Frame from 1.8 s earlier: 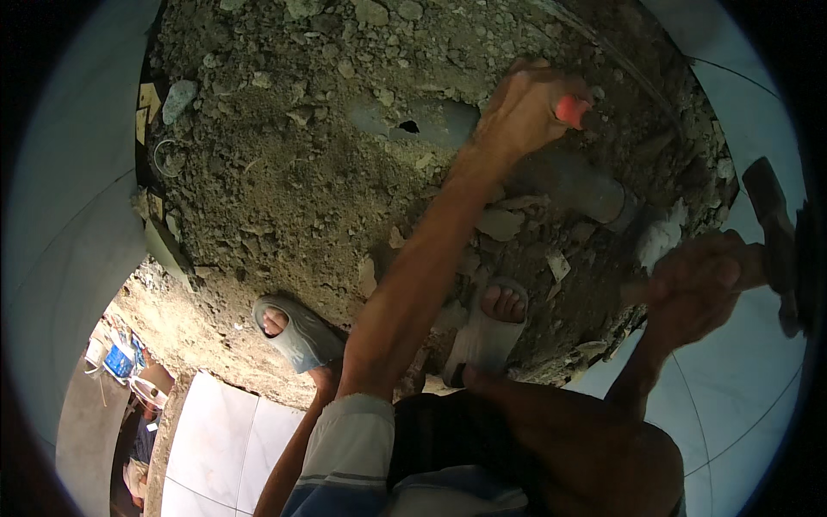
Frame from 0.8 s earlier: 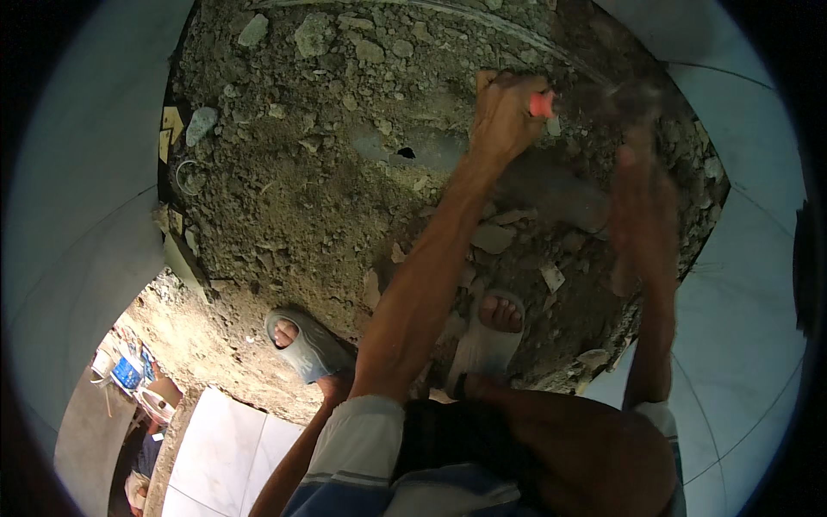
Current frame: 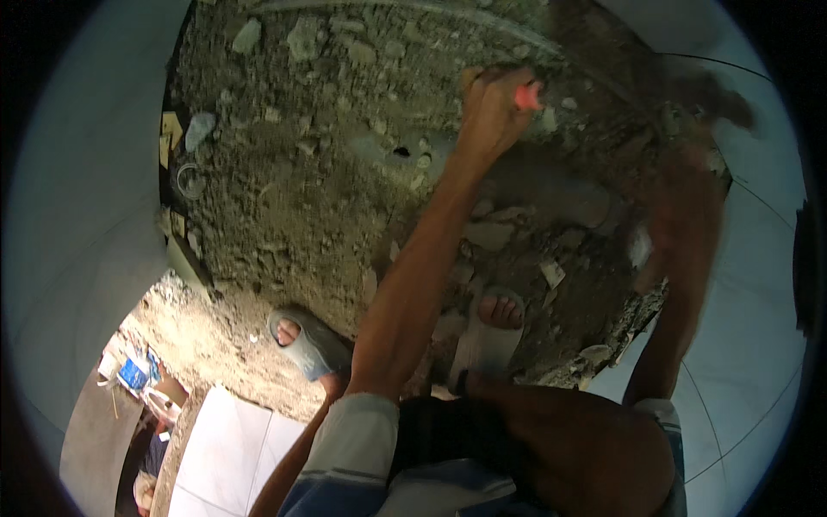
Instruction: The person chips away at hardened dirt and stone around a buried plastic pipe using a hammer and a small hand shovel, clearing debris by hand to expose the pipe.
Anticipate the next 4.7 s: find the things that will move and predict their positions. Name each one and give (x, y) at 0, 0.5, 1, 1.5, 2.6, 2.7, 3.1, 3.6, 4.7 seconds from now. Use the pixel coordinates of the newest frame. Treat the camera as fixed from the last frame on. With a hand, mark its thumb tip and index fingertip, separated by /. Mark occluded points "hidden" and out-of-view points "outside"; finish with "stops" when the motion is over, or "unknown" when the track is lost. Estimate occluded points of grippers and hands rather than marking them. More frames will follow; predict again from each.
hammer with wooden handle: (698, 136) (769, 255) (597, 150) (640, 130) (616, 150) (646, 180) (615, 162) (572, 219) (442, 297)
red-handled chisel: (522, 97) (532, 95) (527, 101) (525, 103) (524, 113) (532, 113) (534, 111) (376, 106) (229, 186)
rough gray stone chunk: hidden hidden hidden hidden hidden hidden (385, 152) hidden (327, 269)
left hand: (538, 98)/(532, 94) (543, 95)/(542, 90) (540, 102)/(540, 90) (534, 114)/(535, 96) (530, 122)/(535, 95) (533, 123)/(537, 91) (527, 119)/(537, 94) (424, 114)/(400, 98) (203, 170)/(215, 153)
right hand: (661, 171)/(660, 165) (653, 175)/(649, 187) (661, 168)/(655, 172) (621, 161)/(606, 180) (585, 171)/(593, 166) (595, 173)/(596, 169) (585, 166)/(592, 159) (554, 226)/(569, 223) (367, 218)/(357, 175)

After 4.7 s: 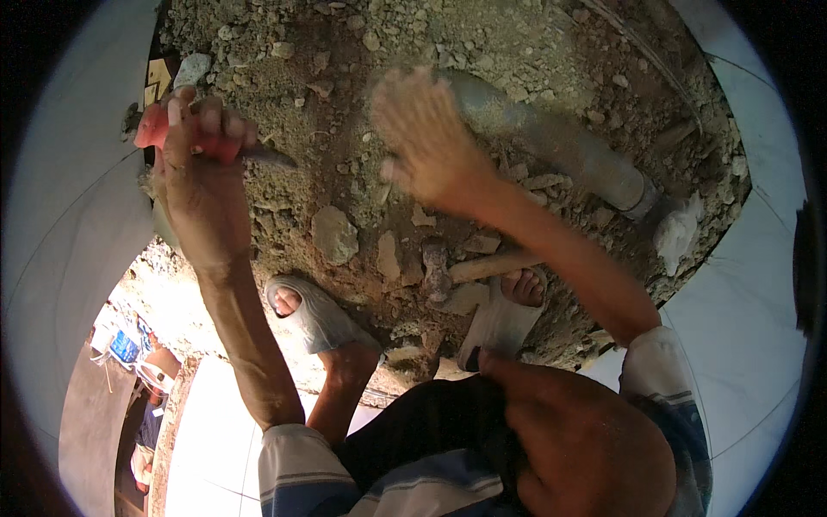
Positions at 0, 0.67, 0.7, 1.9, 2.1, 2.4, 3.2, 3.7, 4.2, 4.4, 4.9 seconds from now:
hammer with wooden handle: (465, 270) (465, 270) (465, 270) (578, 259) (587, 246) (566, 359) (565, 379) (504, 252) (508, 234) (620, 261) (650, 205)
red-handled chisel: (213, 140) (318, 172) (301, 184) (479, 217) (466, 218) (453, 209) (434, 204) (445, 197) (423, 195) (326, 178) (531, 189)
left hand: (178, 120)/(195, 99) (337, 178)/(338, 163) (321, 178)/(321, 163) (495, 214)/(497, 190) (487, 221)/(489, 195) (476, 203)/(478, 184) (461, 194)/(461, 190) (476, 190)/(471, 178) (457, 182)/(452, 174) (367, 157)/(371, 150) (541, 186)/(539, 159)
right hand: (382, 178)/(372, 128) (473, 251)/(481, 211) (460, 233)/(466, 190) (551, 288)/(558, 264) (559, 279)/(568, 256) (527, 323)/(527, 301) (505, 334)/(503, 307) (492, 298)/(505, 273) (496, 282)/(510, 265) (569, 294)/(568, 280) (619, 227)/(613, 229)

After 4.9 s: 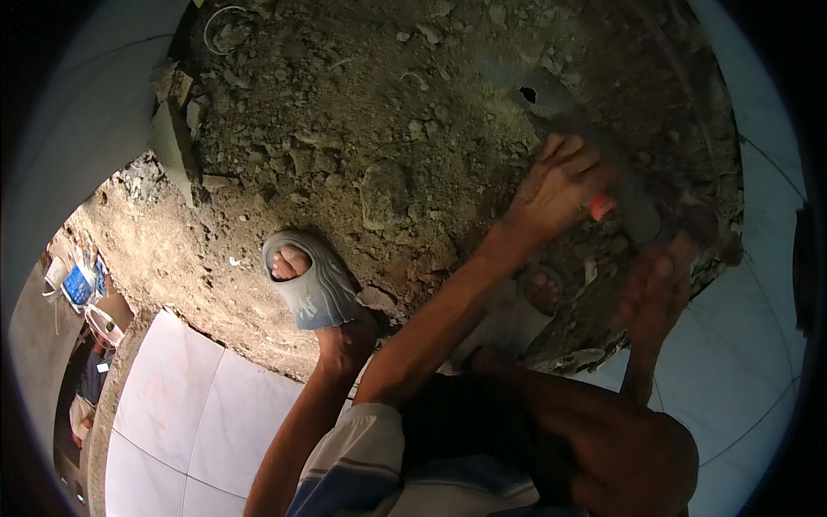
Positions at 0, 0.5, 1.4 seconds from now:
hammer with wooden handle: (685, 243) (731, 272) (578, 218)
red-handled chisel: (596, 203) (615, 174) (515, 118)
left hand: (602, 203)/(613, 179) (618, 172)/(622, 149) (511, 148)/(501, 112)
right hand: (666, 255)/(651, 256) (691, 282)/(679, 261) (573, 241)/(589, 222)

